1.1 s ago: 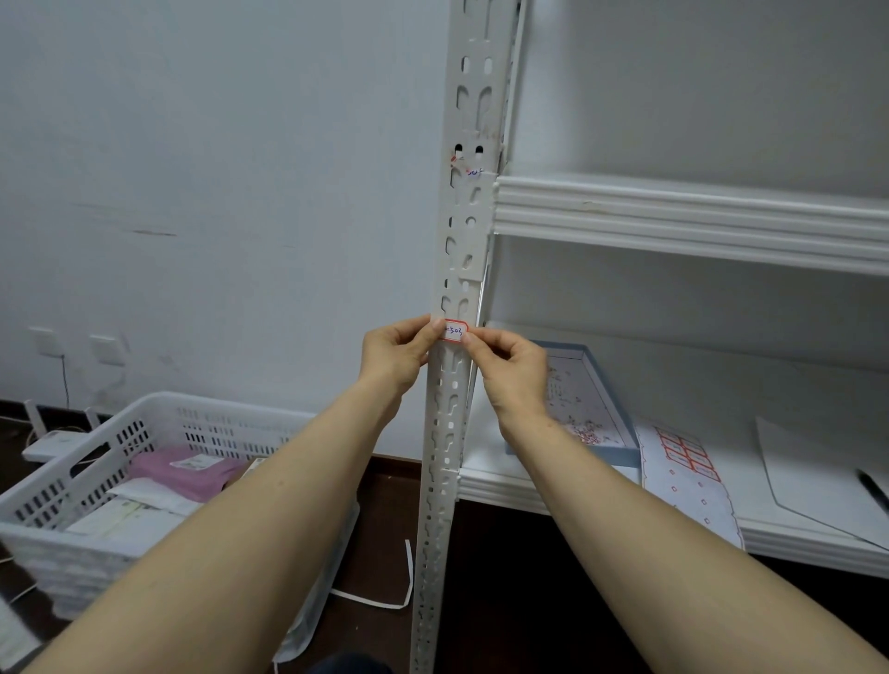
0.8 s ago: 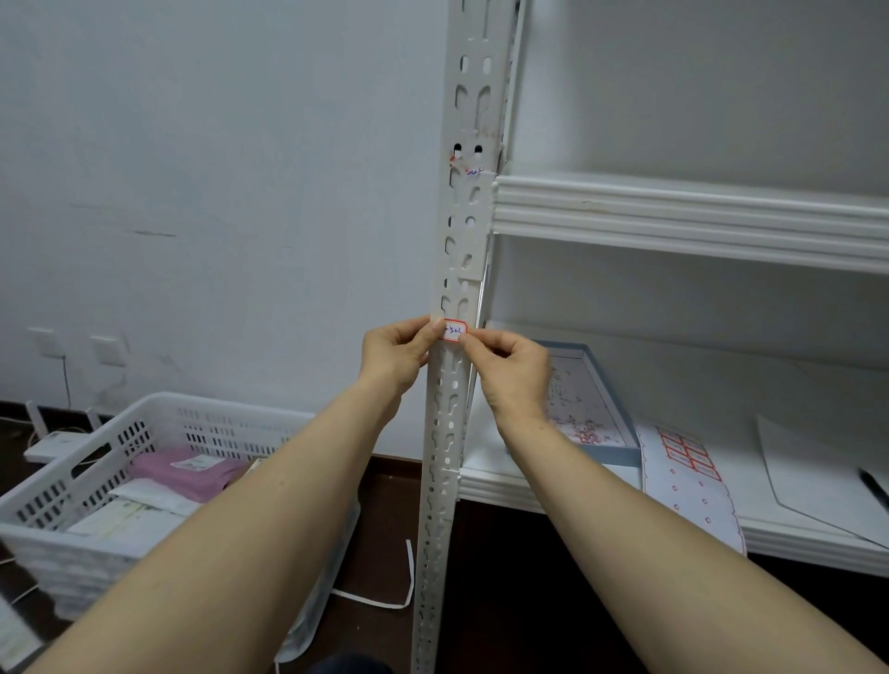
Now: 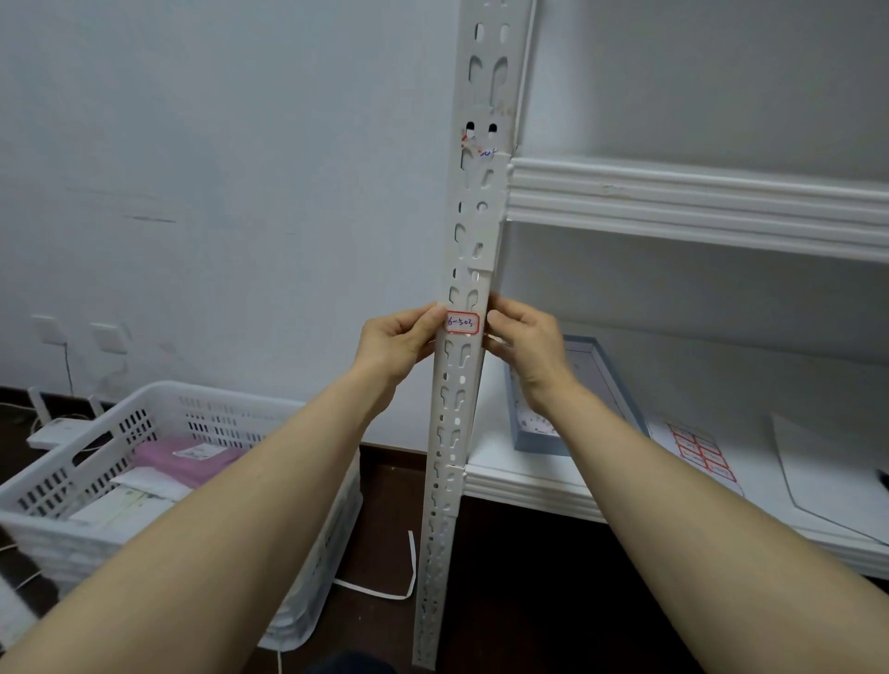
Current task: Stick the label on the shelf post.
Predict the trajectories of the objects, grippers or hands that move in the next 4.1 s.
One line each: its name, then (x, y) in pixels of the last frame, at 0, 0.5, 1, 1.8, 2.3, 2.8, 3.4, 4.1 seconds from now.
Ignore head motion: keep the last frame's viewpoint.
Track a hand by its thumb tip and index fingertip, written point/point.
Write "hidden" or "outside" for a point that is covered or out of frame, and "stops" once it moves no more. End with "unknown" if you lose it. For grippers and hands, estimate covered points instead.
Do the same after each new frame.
left hand: (446, 309)/(450, 307) (437, 315)/(454, 321) (445, 312)/(455, 316) (455, 317)/(458, 312) (454, 307)/(459, 313) (474, 314)/(463, 312) (451, 309)/(458, 314) (455, 325)/(457, 314)
right hand: (477, 315)/(469, 295) (449, 332)/(465, 298) (462, 315)/(461, 304) (452, 323)/(460, 303) (467, 309)/(462, 299) (483, 290)/(462, 319) (466, 309)/(460, 301) (463, 333)/(464, 300)

